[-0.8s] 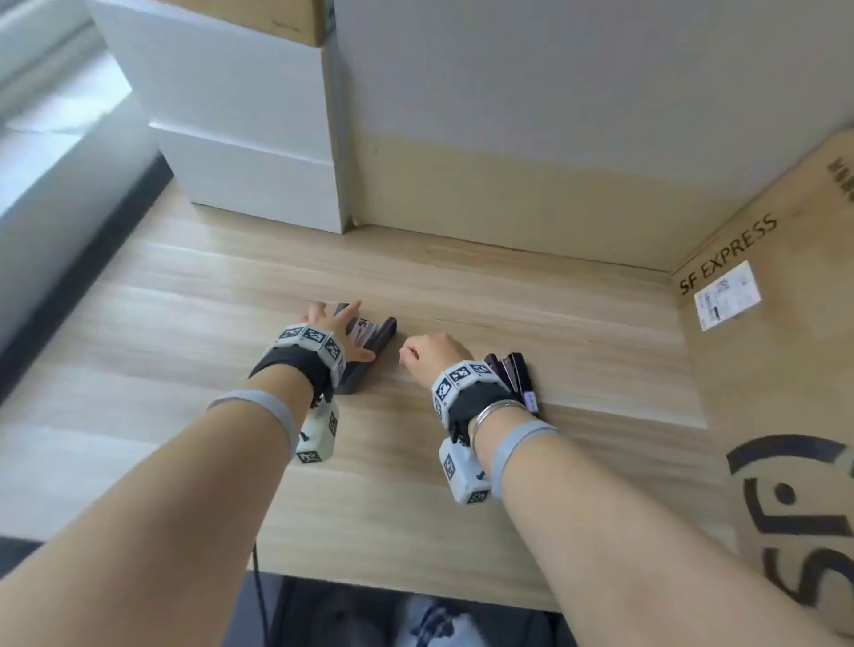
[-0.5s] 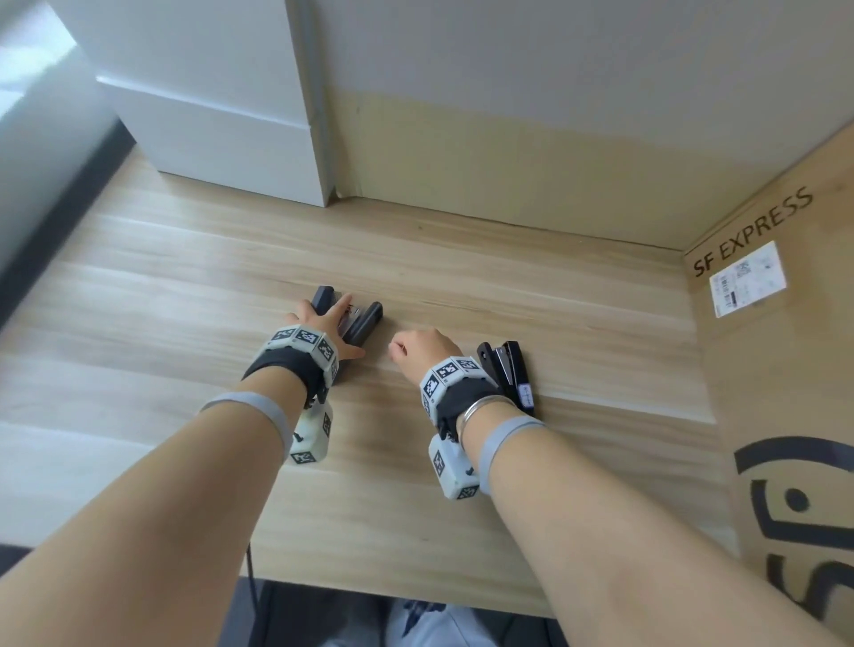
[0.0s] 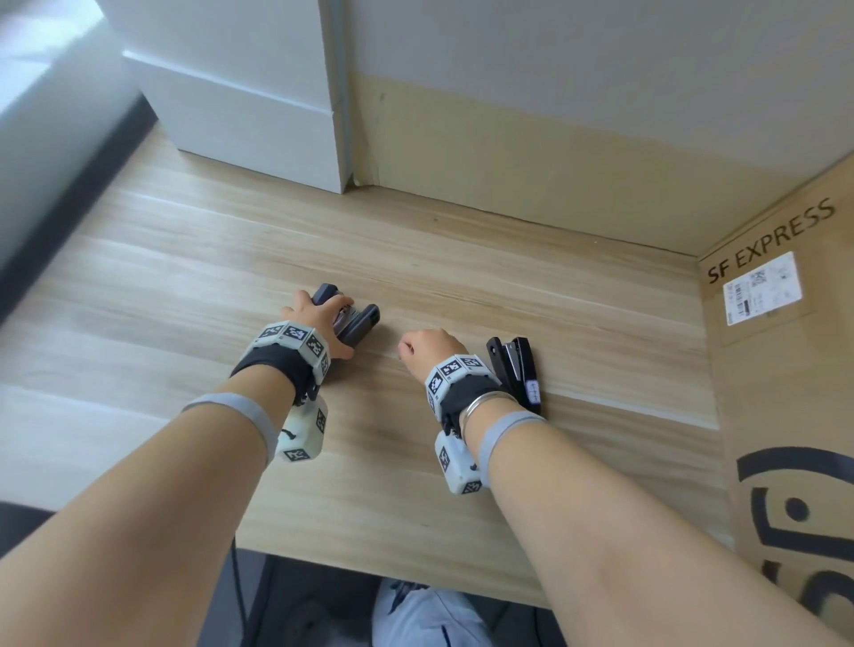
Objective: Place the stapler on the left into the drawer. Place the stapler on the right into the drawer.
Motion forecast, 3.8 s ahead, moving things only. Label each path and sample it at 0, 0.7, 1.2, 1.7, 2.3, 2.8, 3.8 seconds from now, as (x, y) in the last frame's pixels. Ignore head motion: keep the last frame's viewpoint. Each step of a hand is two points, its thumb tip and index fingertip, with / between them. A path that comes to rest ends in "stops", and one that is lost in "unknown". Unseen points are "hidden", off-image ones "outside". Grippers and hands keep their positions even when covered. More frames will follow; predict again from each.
large dark gray stapler: (342, 323) (112, 464) outside (53, 617) (106, 589) (116, 584) hidden
left hand: (351, 354)/(347, 306) (138, 483)/(132, 419) (13, 596)/outside (39, 608)/(53, 565) (112, 594)/(80, 586) (122, 600)/(93, 585) (243, 418)/(234, 411)
right hand: (410, 344)/(409, 362) (271, 438)/(279, 447) (197, 455)/(210, 455) (191, 436)/(206, 431) (201, 433)/(210, 428) (201, 432)/(209, 431) (437, 372)/(435, 355)

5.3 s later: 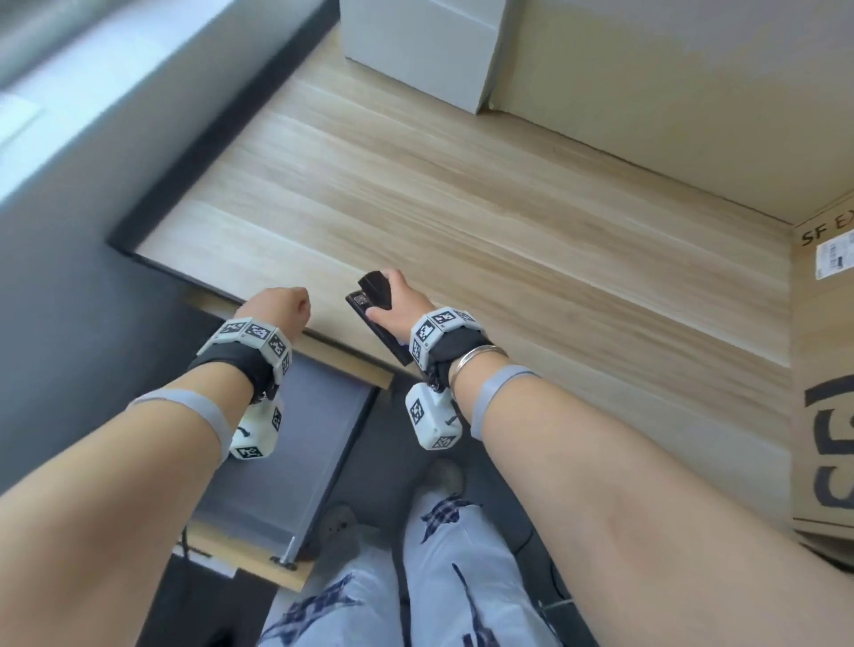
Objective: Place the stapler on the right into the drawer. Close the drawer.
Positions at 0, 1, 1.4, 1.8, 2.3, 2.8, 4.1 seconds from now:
small black stapler: (379, 315) (294, 431) (293, 431) (283, 431) (283, 431) (283, 431) hidden
gray drawer with wooden front: (287, 447) (287, 447) (287, 447) (287, 447) (287, 447) (265, 436) (304, 368)
left hand: (298, 301)/(301, 310) (198, 434)/(203, 442) (203, 432)/(207, 439) (193, 443)/(200, 449) (155, 541)/(152, 534) (164, 559)/(160, 560) (277, 366)/(277, 355)
right hand: (366, 309)/(378, 279) (288, 415)/(309, 403) (301, 414)/(316, 405) (303, 389)/(299, 383) (336, 304)/(329, 306) (365, 314)/(361, 302) (366, 318)/(361, 310)

